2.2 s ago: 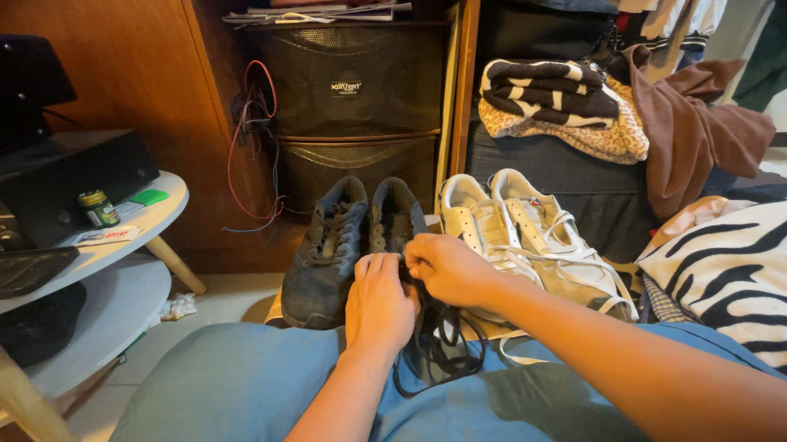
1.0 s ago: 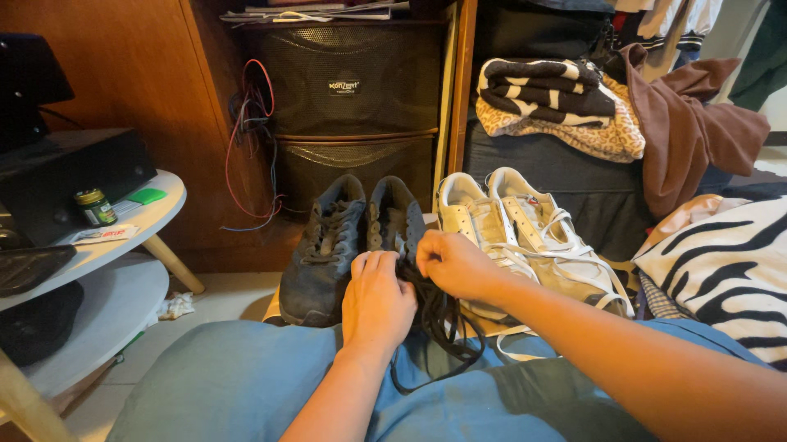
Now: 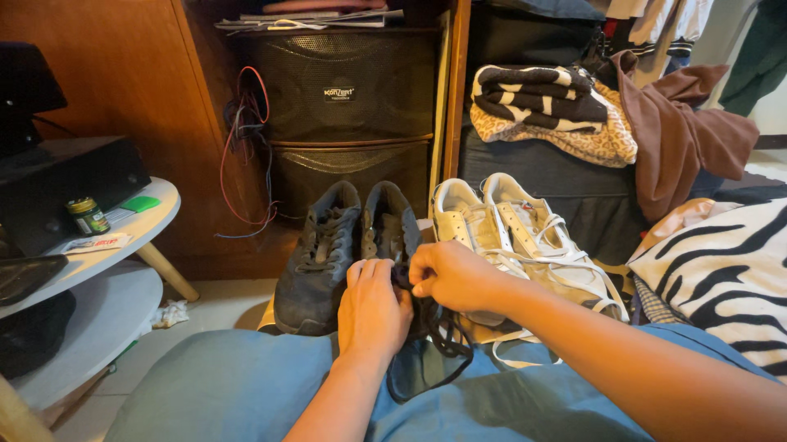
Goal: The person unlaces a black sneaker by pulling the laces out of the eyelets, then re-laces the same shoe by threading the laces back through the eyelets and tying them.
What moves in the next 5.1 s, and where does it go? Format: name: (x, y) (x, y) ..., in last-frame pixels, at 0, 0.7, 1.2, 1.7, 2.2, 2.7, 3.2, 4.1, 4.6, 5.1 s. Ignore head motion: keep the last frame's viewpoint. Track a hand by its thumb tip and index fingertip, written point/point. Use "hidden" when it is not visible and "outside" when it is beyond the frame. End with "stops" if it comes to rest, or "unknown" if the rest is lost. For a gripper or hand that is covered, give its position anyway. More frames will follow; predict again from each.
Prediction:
black shoelace: (438, 329) (437, 324) (439, 320) (431, 317) (432, 327) (427, 321) (428, 324) (426, 334) (415, 327) (417, 323)
right hand: (458, 209)/(447, 184) (464, 174)/(445, 143) (445, 205)/(426, 185) (484, 190)/(464, 164) (478, 175)/(484, 146) (470, 191)/(451, 162) (458, 203)/(438, 180) (472, 195)/(453, 166) (469, 165)/(445, 130) (455, 207)/(429, 185)

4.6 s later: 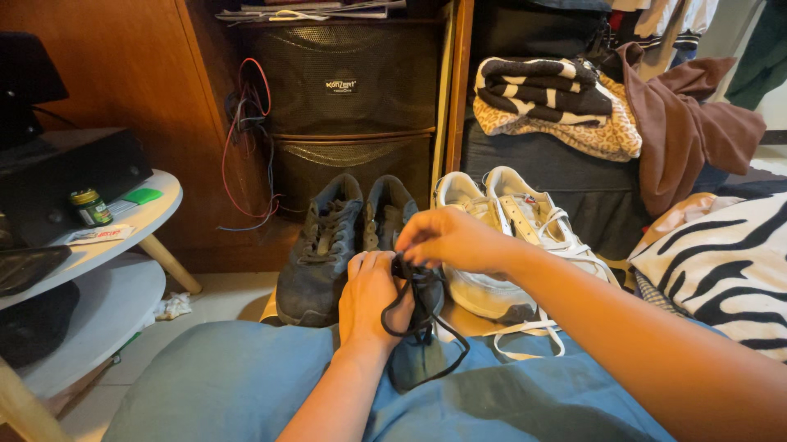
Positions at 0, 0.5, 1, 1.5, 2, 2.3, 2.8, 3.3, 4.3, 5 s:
black shoelace: (416, 317) (418, 313) (420, 315) (421, 312) (432, 316) (426, 306) (438, 315) stops
left hand: (381, 246)/(383, 227) (384, 250)/(385, 233) (384, 254)/(390, 239) (385, 256)/(385, 238) (394, 258)/(387, 242) (392, 251)/(387, 235) (392, 255)/(388, 238) (390, 254)/(387, 237) (381, 245)/(389, 229) (386, 247)/(386, 228)
right hand: (471, 153)/(447, 117) (456, 197)/(430, 174) (456, 192)/(428, 170) (471, 194)/(446, 171) (473, 182)/(447, 156) (474, 178)/(446, 151) (440, 193)/(431, 179) (447, 195)/(440, 176) (475, 181)/(449, 157) (469, 188)/(444, 166)

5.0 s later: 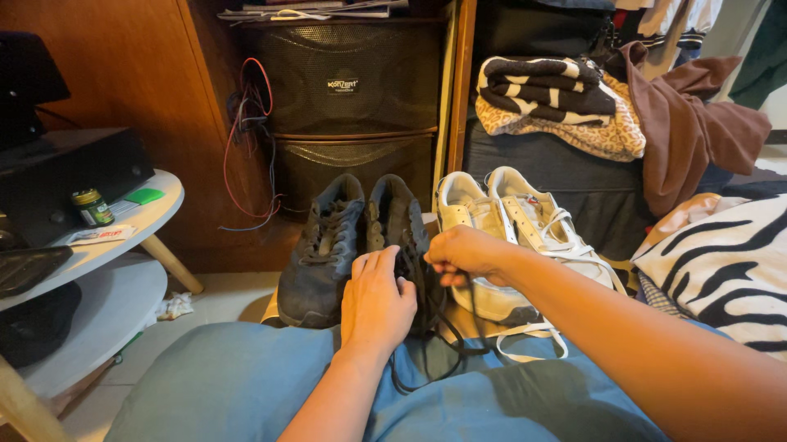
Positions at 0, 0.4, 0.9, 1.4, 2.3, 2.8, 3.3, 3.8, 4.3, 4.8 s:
black shoelace: (443, 319) (443, 323) (442, 330) (441, 330) (425, 324) (379, 305) (395, 331) (387, 330) (373, 328) (371, 325)
left hand: (389, 250)/(389, 230) (399, 250)/(383, 233) (397, 258)/(387, 241) (394, 249)/(390, 232) (344, 214)/(328, 192) (234, 215)/(237, 182) (253, 221)/(252, 199) (301, 230)/(287, 208) (273, 219)/(282, 201) (252, 221)/(252, 200)
right hand: (473, 191)/(448, 169) (485, 172)/(467, 136) (488, 188)/(485, 159) (455, 182)/(432, 152) (453, 196)/(435, 171) (472, 190)/(458, 167) (525, 69)/(498, 33) (430, 194)/(411, 172) (412, 210)/(404, 192) (415, 209)/(406, 187)

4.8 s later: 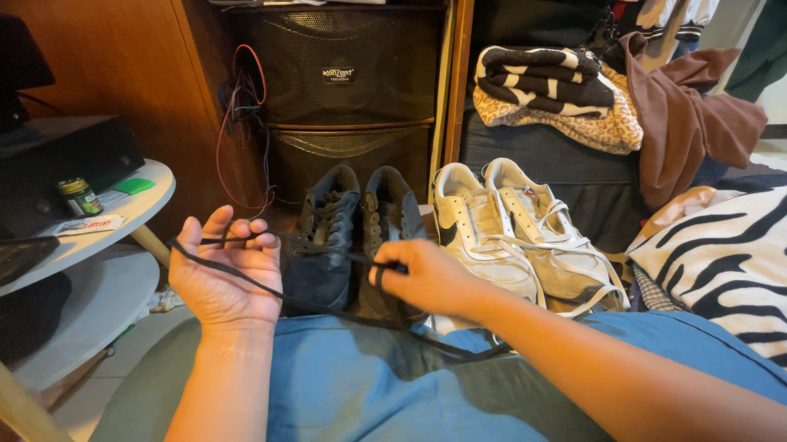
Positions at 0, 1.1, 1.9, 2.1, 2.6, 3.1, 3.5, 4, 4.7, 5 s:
black shoelace: (366, 319) (447, 266) (464, 308) (463, 308) (458, 307) (493, 349) (542, 368) (579, 396) (728, 376) (761, 352)
left hand: (244, 213)/(243, 191) (308, 232)/(301, 212) (395, 233)/(388, 213) (400, 230)/(386, 212) (385, 236)/(384, 216) (425, 253)/(405, 228) (451, 262)/(481, 228) (426, 260)/(416, 232) (306, 248)/(295, 232) (304, 249)/(302, 235)
right hand: (411, 201)/(402, 178) (586, 54)/(597, 32) outside (598, 27)/outside (581, 58)/(564, 13) (533, 136)/(516, 94) (484, 150)/(480, 114) (557, 123)/(548, 72) (780, 99)/outside (783, 122)/outside

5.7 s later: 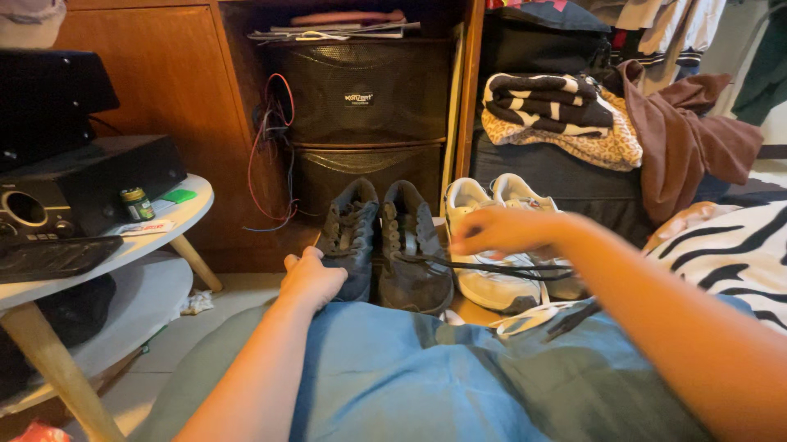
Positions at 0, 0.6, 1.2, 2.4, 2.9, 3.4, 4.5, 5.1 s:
black shoelace: (348, 230) (348, 230) (348, 230) (361, 208) (362, 209) (350, 202) (358, 208) (357, 208)
left hand: (326, 241)/(322, 225) (322, 245)/(319, 225) (329, 248)/(320, 229) (339, 182)/(340, 168) (331, 170)/(335, 152) (326, 181)/(326, 166) (338, 186)/(337, 172) (335, 188)/(341, 173)
right hand: (498, 160)/(483, 139) (394, 188)/(387, 169) (393, 164)/(374, 143) (402, 167)/(390, 146) (408, 168)/(390, 147) (409, 163)/(383, 145) (386, 169)/(380, 154) (387, 170)/(380, 154)

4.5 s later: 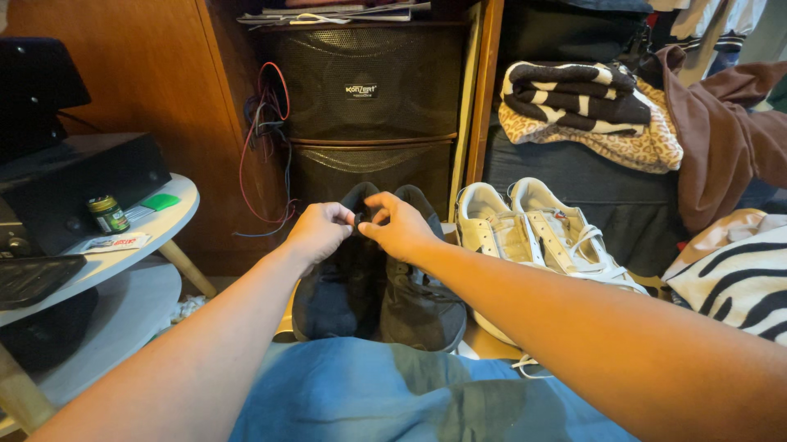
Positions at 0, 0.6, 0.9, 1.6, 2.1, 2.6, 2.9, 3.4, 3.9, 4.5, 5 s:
black shoelace: (358, 226) (357, 226) (353, 224) (350, 226) (346, 233) (347, 239) (346, 242) (365, 224) (342, 228) (338, 235) (338, 257)
left hand: (336, 196)/(333, 183) (332, 200)/(338, 184) (333, 206)/(328, 191) (336, 209)/(324, 193) (336, 205)/(332, 189) (331, 209)/(328, 194) (332, 213)/(330, 196) (340, 195)/(337, 177) (291, 187)/(283, 171) (289, 220)/(277, 207) (317, 237)/(317, 221)
right hand: (392, 179)/(385, 163) (394, 180)/(384, 163) (384, 181)/(382, 166) (392, 171)/(384, 155) (384, 176)/(377, 162) (406, 155)/(388, 132) (400, 166)/(383, 143) (395, 176)/(380, 160) (393, 172)/(390, 159) (377, 156)/(369, 140) (355, 188)/(347, 175)

